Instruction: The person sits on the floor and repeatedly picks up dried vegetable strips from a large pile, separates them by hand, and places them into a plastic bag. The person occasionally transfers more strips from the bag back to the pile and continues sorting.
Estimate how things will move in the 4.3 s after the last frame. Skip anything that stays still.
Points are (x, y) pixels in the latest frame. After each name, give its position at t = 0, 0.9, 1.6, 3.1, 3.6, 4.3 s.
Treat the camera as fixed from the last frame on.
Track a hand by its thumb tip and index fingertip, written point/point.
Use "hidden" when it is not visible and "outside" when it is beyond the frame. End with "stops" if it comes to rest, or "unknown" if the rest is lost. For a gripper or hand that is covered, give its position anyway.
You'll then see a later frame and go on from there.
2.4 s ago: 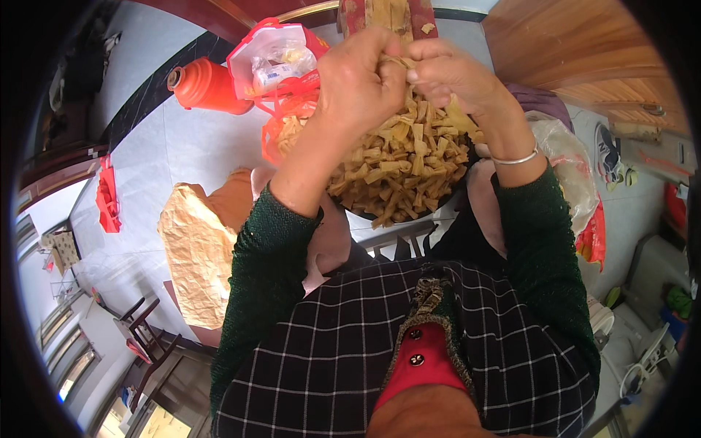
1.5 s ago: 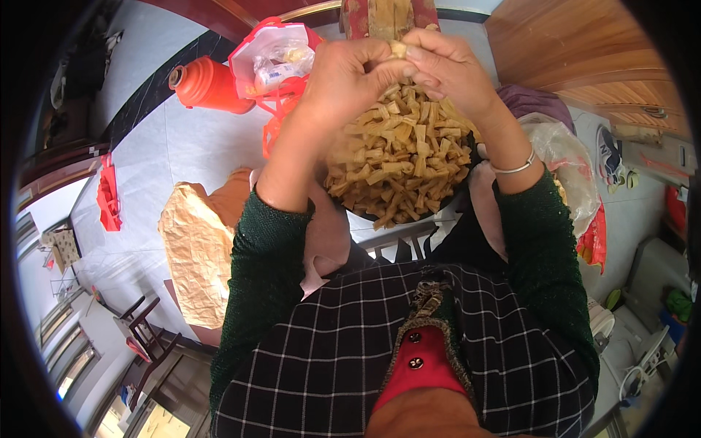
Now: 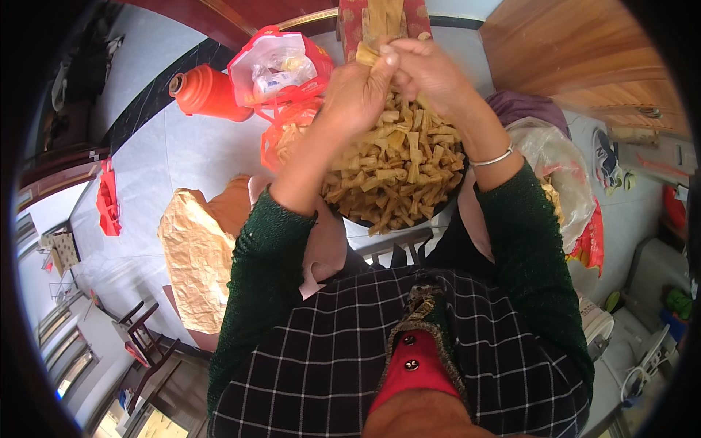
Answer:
long tan dried strip: (375, 57) (388, 39) (398, 70) (392, 36) (451, 97) (400, 67)
left hand: (392, 55)/(394, 65) (391, 56)/(403, 35) (379, 60)/(382, 64) (374, 41)/(364, 39) (385, 95)/(365, 95) (381, 66)/(374, 76)
right hand: (387, 43)/(383, 60) (386, 61)/(393, 58) (401, 64)/(395, 67) (406, 29)/(413, 38) (421, 20)/(425, 28) (395, 80)/(400, 79)

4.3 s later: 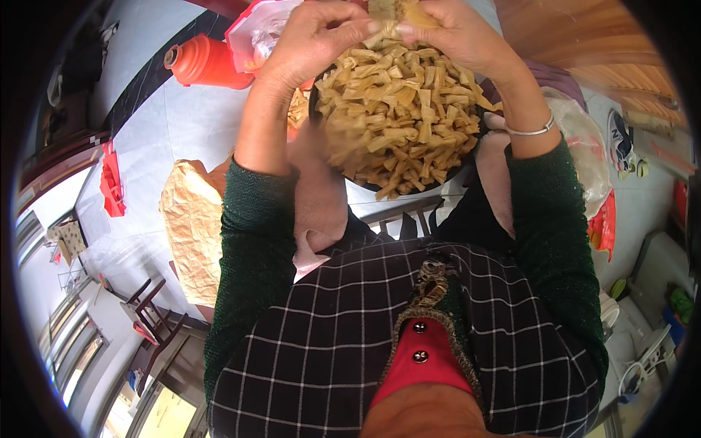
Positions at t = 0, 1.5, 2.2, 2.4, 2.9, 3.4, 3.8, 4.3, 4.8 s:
long tan dried strip: (407, 20) (397, 12) (360, 5) (380, 17) (406, 34) (393, 19) (392, 7) (405, 29) outside
left hand: (386, 17)/(378, 29) (407, 33)/(380, 42) outside outside (377, 16)/(385, 9) (367, 9)/(367, 11) (397, 25)/(383, 33) (397, 33)/(380, 29) outside
right hand: (402, 32)/(408, 32) (407, 10)/(400, 25) (394, 3)/(382, 29) (385, 25)/(379, 21) (402, 18)/(412, 43) (413, 17)/(389, 18) (404, 8)/(388, 13) (419, 24)/(417, 29) outside

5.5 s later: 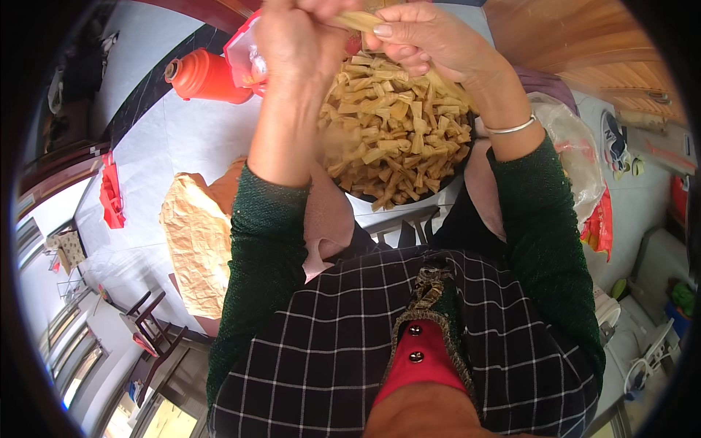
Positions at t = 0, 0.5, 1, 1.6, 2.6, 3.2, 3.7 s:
long tan dried strip: (367, 24) (401, 29) (399, 38) (408, 39) (398, 48) outside (397, 34)
left hand: outside (398, 2)/outside (384, 29)/(387, 28) (383, 30)/(382, 32) (396, 56)/(388, 51) (367, 3)/outside outside/(409, 4)
right hand: (381, 16)/(378, 41) (383, 42)/(375, 29) (400, 25)/(404, 45) (426, 37)/(408, 45) (410, 40)/(423, 52) outside (384, 16)/(381, 29)

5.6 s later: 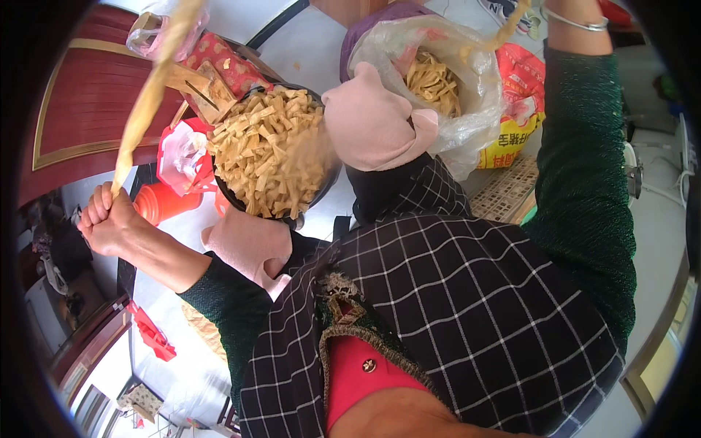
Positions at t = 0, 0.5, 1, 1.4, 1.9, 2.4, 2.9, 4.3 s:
long tan dried strip: (153, 88) (228, 119) (162, 101) (193, 84) (188, 114) (189, 98) (176, 110) (198, 110)
left hand: (79, 217)/(93, 225) (121, 136)/(147, 140) (127, 121)/(141, 94) (190, 103)/(187, 85) (182, 118)/(186, 118) (183, 110)/(183, 108) (145, 137)/(160, 154) (180, 106)/(208, 95)

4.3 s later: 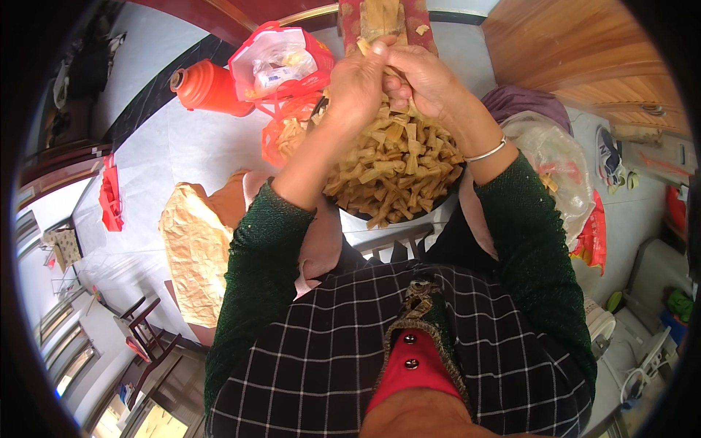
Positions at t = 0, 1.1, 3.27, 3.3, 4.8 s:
long tan dried strip: (383, 66) (395, 76) (397, 29) (386, 34) (381, 53)
left hand: (375, 45)/(396, 58) (371, 61)/(379, 65) (383, 58)/(368, 60) (390, 67)/(375, 68) (365, 48)/(373, 50)
right hand: (376, 48)/(368, 68) (391, 66)/(407, 78) (402, 27)/(406, 41) (395, 28)/(395, 46) (384, 58)/(386, 64)

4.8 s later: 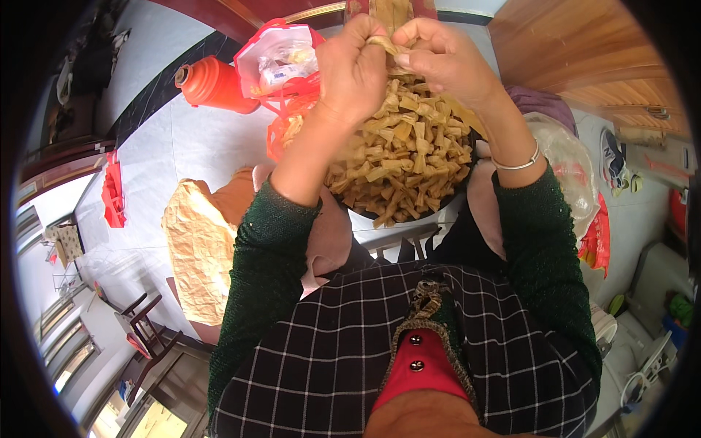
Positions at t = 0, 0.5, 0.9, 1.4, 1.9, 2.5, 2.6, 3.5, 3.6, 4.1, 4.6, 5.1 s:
long tan dried strip: (390, 48) (399, 42) (407, 47) (408, 76) (405, 45) (375, 52) (370, 55) (408, 64) (400, 55) (402, 48) (404, 45) (410, 59)
left hand: (374, 43)/(382, 45) (396, 55)/(382, 52) (355, 37)/(340, 70) (398, 88)/(391, 90) (381, 53)/(368, 49) outside/(328, 17) outside/(294, 17) (391, 52)/(396, 57) (385, 52)/(390, 57) (397, 53)/(387, 54) (413, 55)/(398, 78) (373, 58)/(363, 63)
right hand: (394, 53)/(395, 59) (417, 34)/(400, 33) (441, 43)/(432, 50) (419, 65)/(422, 76) (413, 35)/(425, 40) (388, 51)/(387, 69) (391, 53)/(393, 73) (408, 63)/(418, 79) (404, 58)/(405, 66) (416, 47)/(396, 40) (415, 57)/(401, 51) (440, 54)/(440, 63)

